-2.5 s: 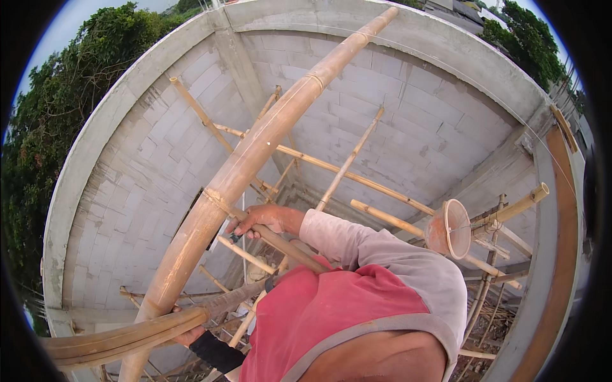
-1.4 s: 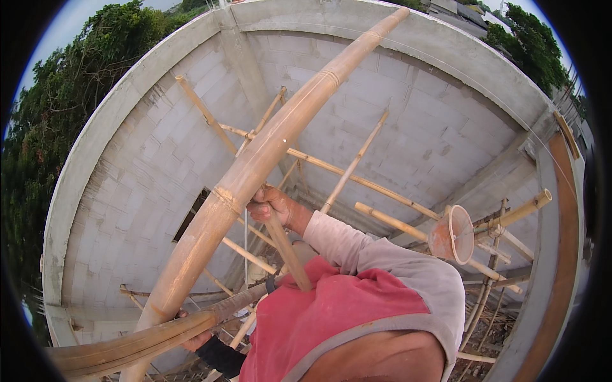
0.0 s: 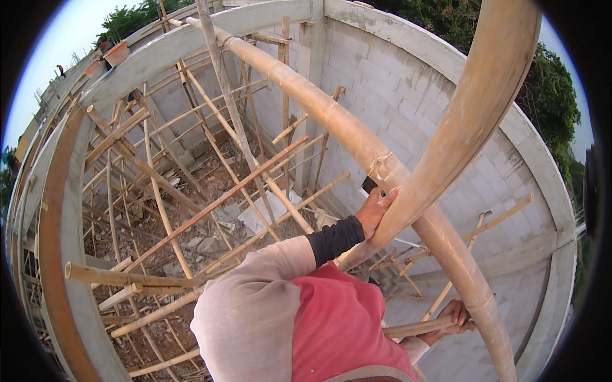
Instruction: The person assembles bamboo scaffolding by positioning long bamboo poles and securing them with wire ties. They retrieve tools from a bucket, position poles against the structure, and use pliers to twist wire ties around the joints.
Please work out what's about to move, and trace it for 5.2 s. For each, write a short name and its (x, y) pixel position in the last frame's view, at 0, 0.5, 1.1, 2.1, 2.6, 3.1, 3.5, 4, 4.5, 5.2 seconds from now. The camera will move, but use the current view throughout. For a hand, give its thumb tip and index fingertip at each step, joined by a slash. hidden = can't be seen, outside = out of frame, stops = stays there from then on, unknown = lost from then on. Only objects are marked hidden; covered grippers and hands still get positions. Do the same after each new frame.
split bamboo pole: (406, 208) (408, 207) (381, 203) (353, 182) (358, 186) (355, 186) (355, 188) (355, 189) (365, 200) (386, 202)
wooden-handled hammer: (426, 327) (429, 325) (415, 328) (413, 317) (412, 317) (412, 318) (412, 318) (412, 321) (411, 328) (412, 285)
left hand: (396, 191)/(391, 198) (397, 186)/(397, 192) (378, 188)/(392, 196) (362, 188)/(367, 170) (366, 187)/(373, 173) (364, 193)/(369, 170) (358, 189)/(368, 169) (357, 180)/(370, 169) (373, 196)/(380, 192) (384, 195)/(391, 196)
right hand: (474, 328)/(479, 305) (477, 327)/(480, 303) (477, 331)/(483, 307) (467, 318)/(469, 299) (467, 319)/(468, 300) (466, 319)/(467, 298) (467, 318)/(468, 299) (466, 321)/(468, 299) (469, 325)/(470, 305) (420, 251)/(425, 239)

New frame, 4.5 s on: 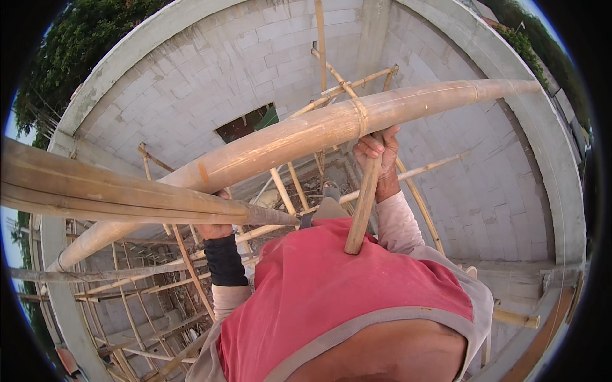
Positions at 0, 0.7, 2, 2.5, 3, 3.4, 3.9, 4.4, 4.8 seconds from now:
split bamboo pole: (206, 209) (213, 188) (212, 206) (213, 205) (221, 203) (233, 175) (237, 175) (224, 188) (223, 193)
wooden-handled hammer: (367, 196) (321, 176) (275, 203) (276, 201) (323, 181) (375, 182) (369, 181) (356, 190) (371, 223)
teal-handled pliers: hidden (270, 167) hidden hidden hidden (362, 147) (348, 162) (329, 170) (337, 219)
left hand: (202, 201)/(205, 187) (204, 189)/(211, 179) (198, 198)/(216, 188) (195, 201)/(215, 188) (200, 196)/(212, 182) (199, 182)/(221, 160) (207, 178)/(233, 161) (199, 192)/(217, 169) (204, 194)/(218, 172)
right hand: (397, 126)/(374, 118) (285, 157)/(277, 146) (231, 194)/(228, 185) (236, 189)/(231, 181) (309, 135)/(305, 136) (358, 135)/(354, 134) (350, 157)/(345, 154) (336, 168)/(327, 166) (350, 227)/(339, 225)

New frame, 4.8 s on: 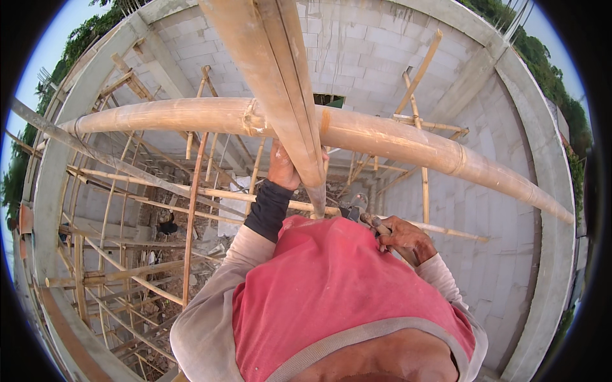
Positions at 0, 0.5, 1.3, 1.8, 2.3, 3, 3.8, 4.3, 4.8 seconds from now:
split bamboo pole: (303, 148) (298, 148) (330, 132) (307, 148) (268, 144) stops
wooden-handled hammer: (400, 248) (393, 207) (383, 163) (377, 165) (361, 164) stops
teal-handled pliers: (374, 229) (379, 183) (371, 136) (365, 104) (354, 98) hidden hidden hidden hidden
left hand: (287, 137)/(306, 127) (283, 136)/(302, 126) (297, 125)/(323, 128) (280, 136)/(306, 128) (265, 134)/(285, 126) (271, 138)/(285, 128) (272, 136)/(281, 126) (261, 135)/(279, 129) (265, 135)/(284, 128)
right hand: (381, 242)/(372, 236) (385, 179)/(382, 178) (381, 107)/(373, 104) (374, 107)/(362, 104) (352, 104)/(344, 108) (349, 114)/(347, 119) (353, 112)/(343, 115) (362, 111)/(352, 111) (364, 115)/(355, 111)

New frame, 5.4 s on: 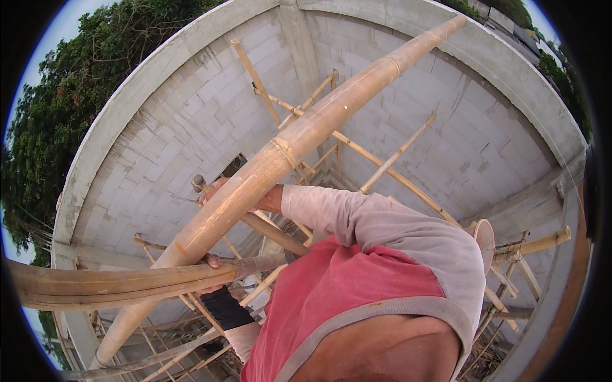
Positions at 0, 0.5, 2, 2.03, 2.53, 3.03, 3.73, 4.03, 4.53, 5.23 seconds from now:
split bamboo pole: (194, 278) (192, 270) (178, 273) (181, 270) (166, 254) (210, 252) (203, 252) (147, 247) (141, 254) (161, 258)
wooden-handled hammer: (256, 223) (273, 205) (453, 306) (456, 305) (491, 267) (487, 285) (487, 282) (487, 280) (486, 276) (484, 271)
left hand: (179, 274)/(191, 249) (194, 261)/(191, 249) (141, 270)/(157, 262) (140, 268)/(156, 260) (118, 252)/(136, 238) (151, 238)/(167, 225) (142, 238)/(156, 226) (101, 237)/(116, 232) (128, 260)/(127, 234) (117, 257)/(136, 246)
right hand: (215, 188)/(205, 198) (230, 186)/(228, 192) (463, 291)/(460, 295) (469, 289)/(466, 294) (480, 269)/(482, 268) (468, 262)/(470, 262) (466, 254)/(465, 256) (475, 239)/(472, 240) (482, 234)/(479, 232) (489, 270)/(486, 269)

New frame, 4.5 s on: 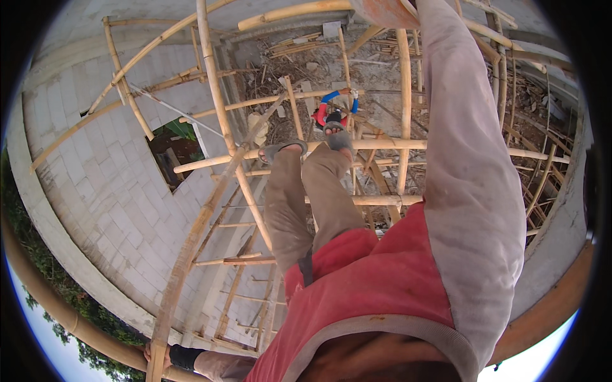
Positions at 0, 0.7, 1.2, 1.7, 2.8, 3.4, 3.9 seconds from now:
split bamboo pole: (160, 339) (167, 322) (167, 318) (172, 323) (167, 331) (178, 307) (146, 329)
wooden-handled hammer: (473, 36) (459, 32) (459, 32) (459, 32) hidden hidden hidden
teal-handled pliers: hidden (457, 16) (463, 50) (223, 80) (119, 331) (111, 325) (104, 329)
thin tie wire: hidden hidden hidden hidden (137, 355) (137, 342) (120, 331)
left hand: (160, 353)/(146, 343) (160, 354)/(155, 338) (160, 344)/(153, 328) (167, 340)/(153, 324) (162, 333)/(155, 317) (163, 310)/(162, 290) (166, 351)/(134, 322)
right hand: outside (463, 6)/(456, 7) (468, 38)/(459, 34) (221, 56)/(215, 63) (126, 328)/(126, 337) (116, 319)/(119, 332) (110, 321)/(113, 336)

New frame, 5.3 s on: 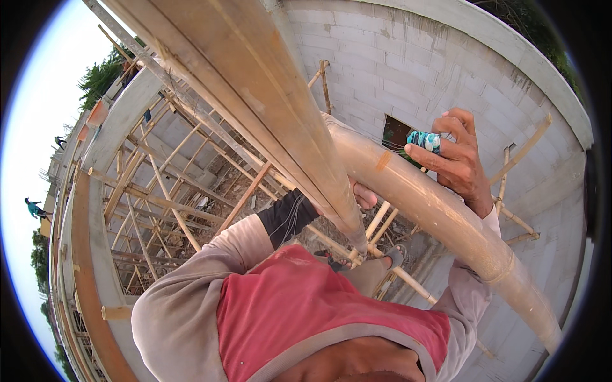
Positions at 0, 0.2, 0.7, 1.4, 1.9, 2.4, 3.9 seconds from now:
split bamboo pole: (320, 181) (320, 176) (335, 185) (372, 181) (385, 185) (389, 190) (379, 186)
teal-handled pliers: (424, 142) (424, 141) (407, 223) (371, 236) (388, 228) (373, 226) (383, 242)
thin tie wire: (292, 212) (288, 213) (365, 152) (386, 201) (329, 206) (324, 214) (388, 213)
left hand: (329, 155)/(379, 173) (324, 157)/(377, 172) (337, 156)/(371, 179) (359, 147)/(401, 139) (359, 166)/(402, 153) (361, 171)/(398, 157) (353, 168)/(400, 149)
right hand: (423, 158)/(413, 148) (427, 152)/(414, 145) (415, 216)/(416, 206) (375, 217)/(378, 213) (328, 233)/(391, 220) (373, 247)/(329, 205) (354, 243)/(363, 235)

